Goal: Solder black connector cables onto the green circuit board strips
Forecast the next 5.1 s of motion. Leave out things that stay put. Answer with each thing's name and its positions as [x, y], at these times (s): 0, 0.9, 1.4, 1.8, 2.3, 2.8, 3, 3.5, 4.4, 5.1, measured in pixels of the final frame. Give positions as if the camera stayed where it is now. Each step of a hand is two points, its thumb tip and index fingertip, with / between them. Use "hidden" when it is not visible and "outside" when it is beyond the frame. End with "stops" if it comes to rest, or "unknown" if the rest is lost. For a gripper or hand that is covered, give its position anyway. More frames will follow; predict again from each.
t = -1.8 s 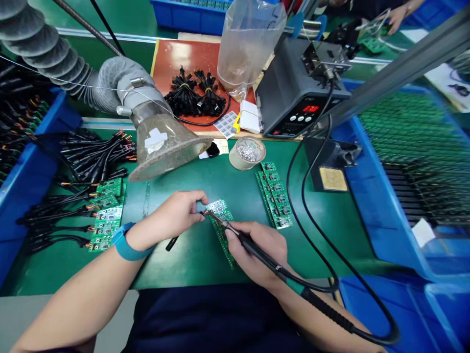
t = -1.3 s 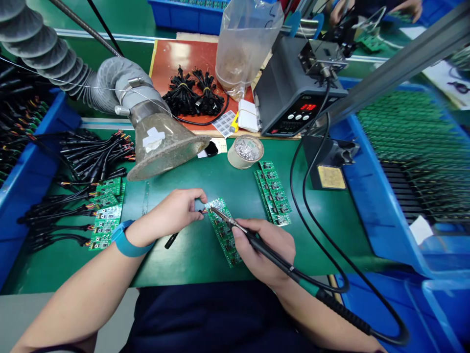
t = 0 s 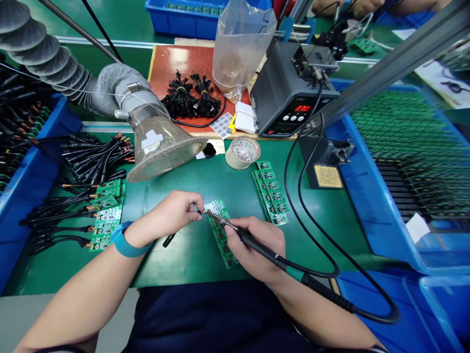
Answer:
black and green soldering iron: [258, 248] [259, 251] [263, 251] [262, 247] [256, 243] [254, 245] [254, 245] [257, 233] [237, 234] [272, 230]
black connector cable: [175, 230] [177, 234] [177, 235] [177, 235] [177, 235] [180, 236] [179, 237] [180, 236] [204, 207] [198, 205]
right hand: [229, 225]/[228, 227] [229, 227]/[227, 228] [232, 226]/[230, 226] [230, 223]/[229, 224] [227, 222]/[226, 223] [225, 223]/[225, 224] [227, 224]/[226, 225] [233, 215]/[231, 206] [221, 216]/[225, 192] [240, 213]/[235, 208]

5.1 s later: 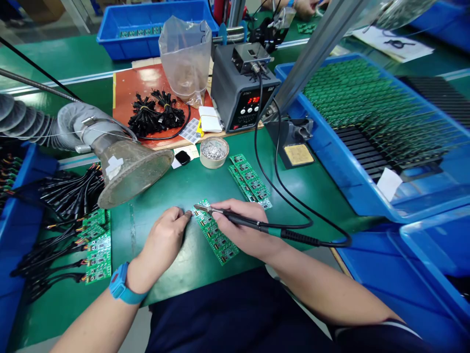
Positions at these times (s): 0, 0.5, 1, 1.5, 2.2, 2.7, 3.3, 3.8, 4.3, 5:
black and green soldering iron: [246, 222] [238, 222] [239, 223] [241, 222] [249, 219] [224, 211] [218, 224] [219, 239] [208, 235] [217, 201]
black connector cable: [181, 214] [182, 214] [182, 214] [183, 214] [183, 214] [184, 213] [165, 228] [148, 232] stops
black connector cable: hidden hidden hidden hidden hidden hidden hidden [88, 185] outside [187, 236]
left hand: [188, 219]/[191, 219] [187, 219]/[191, 219] [187, 219]/[192, 218] [189, 219]/[190, 219] [189, 218]/[191, 218] [188, 217]/[190, 218] [161, 238]/[165, 239] [90, 176]/[85, 177] outside [192, 210]/[188, 207]
right hand: [216, 213]/[210, 209] [211, 215]/[204, 214] [211, 215]/[205, 215] [210, 214]/[206, 213] [221, 206]/[215, 203] [208, 203]/[205, 181] [202, 212]/[194, 193] [209, 226]/[193, 216] [200, 219]/[181, 208] [197, 198]/[191, 190]

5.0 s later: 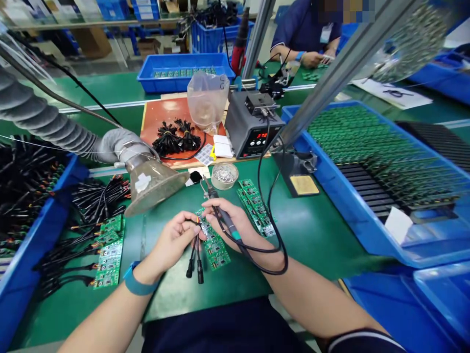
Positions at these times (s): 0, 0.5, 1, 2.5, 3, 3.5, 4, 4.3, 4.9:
black and green soldering iron: [226, 221] [221, 221] [219, 222] hidden [218, 227] [224, 224] [256, 268] [251, 273] [241, 272]
black connector cable: [196, 251] [192, 254] [193, 254] [194, 255] [182, 257] [190, 231] stops
left hand: [203, 226]/[199, 223] [206, 227]/[200, 226] [204, 228]/[198, 227] [193, 233]/[193, 224] [193, 227]/[188, 226] [199, 229]/[196, 227] [192, 234]/[196, 234] [194, 234]/[194, 237] [193, 232]/[193, 237]
right hand: [208, 215]/[203, 207] [204, 221]/[199, 211] [203, 224]/[198, 212] unknown

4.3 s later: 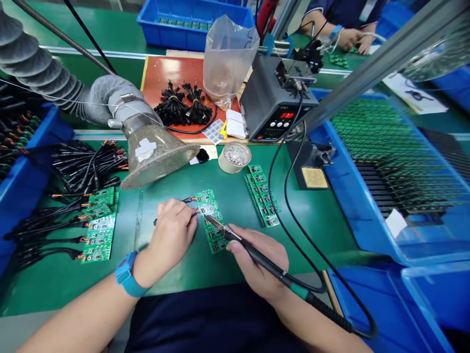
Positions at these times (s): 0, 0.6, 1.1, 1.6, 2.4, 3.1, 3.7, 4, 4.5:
black and green soldering iron: [264, 263] [251, 260] [246, 262] [243, 265] [247, 256] [254, 259] [257, 259] [254, 257] [251, 256]
right hand: [233, 240]/[227, 229] [223, 238]/[219, 227] [220, 241]/[218, 228] [221, 243]/[218, 229] [219, 235]/[216, 223] [224, 235]/[221, 224] [227, 234]/[225, 225] [224, 235]/[223, 226] [221, 234]/[220, 225]

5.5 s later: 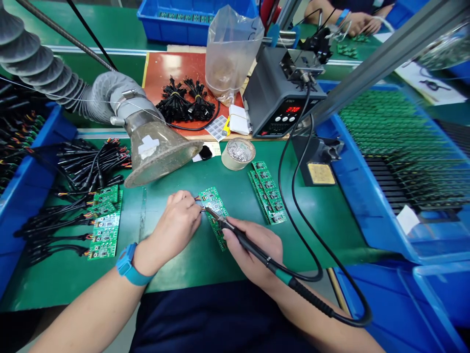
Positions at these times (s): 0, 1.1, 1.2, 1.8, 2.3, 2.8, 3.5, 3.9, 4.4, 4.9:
black and green soldering iron: [256, 252] [254, 250] [254, 251] [257, 248] [253, 245] [254, 246] [271, 246] [256, 247] [256, 249] [265, 245]
right hand: [227, 230]/[224, 221] [226, 228]/[222, 220] [226, 228]/[222, 220] [229, 226]/[226, 219] [226, 226]/[223, 218] [225, 226]/[222, 218] [240, 225]/[237, 214] [227, 227]/[224, 218] [230, 226]/[225, 218] [237, 224]/[233, 215]

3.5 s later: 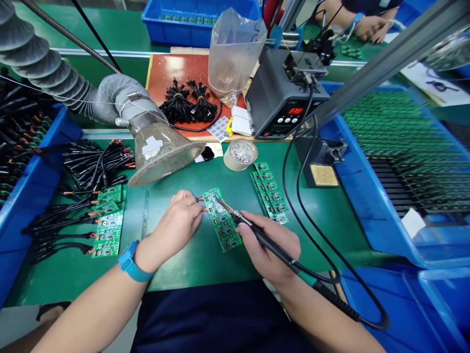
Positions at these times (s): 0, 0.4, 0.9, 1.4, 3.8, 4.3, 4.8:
black and green soldering iron: [273, 247] [258, 248] [258, 250] [267, 246] hidden hidden [258, 216]
black connector cable: [203, 211] [203, 210] [203, 212] [202, 211] [172, 220] stops
black connector cable: hidden hidden hidden hidden [100, 169] [20, 139] [113, 191]
left hand: [205, 212]/[206, 217] [205, 211]/[207, 215] [204, 211]/[206, 216] [204, 211]/[206, 216] [101, 177]/[101, 182] [20, 128]/[39, 129] unknown
right hand: [242, 225]/[240, 215] [229, 227]/[226, 218] [232, 226]/[228, 219] [239, 224]/[235, 215] unknown

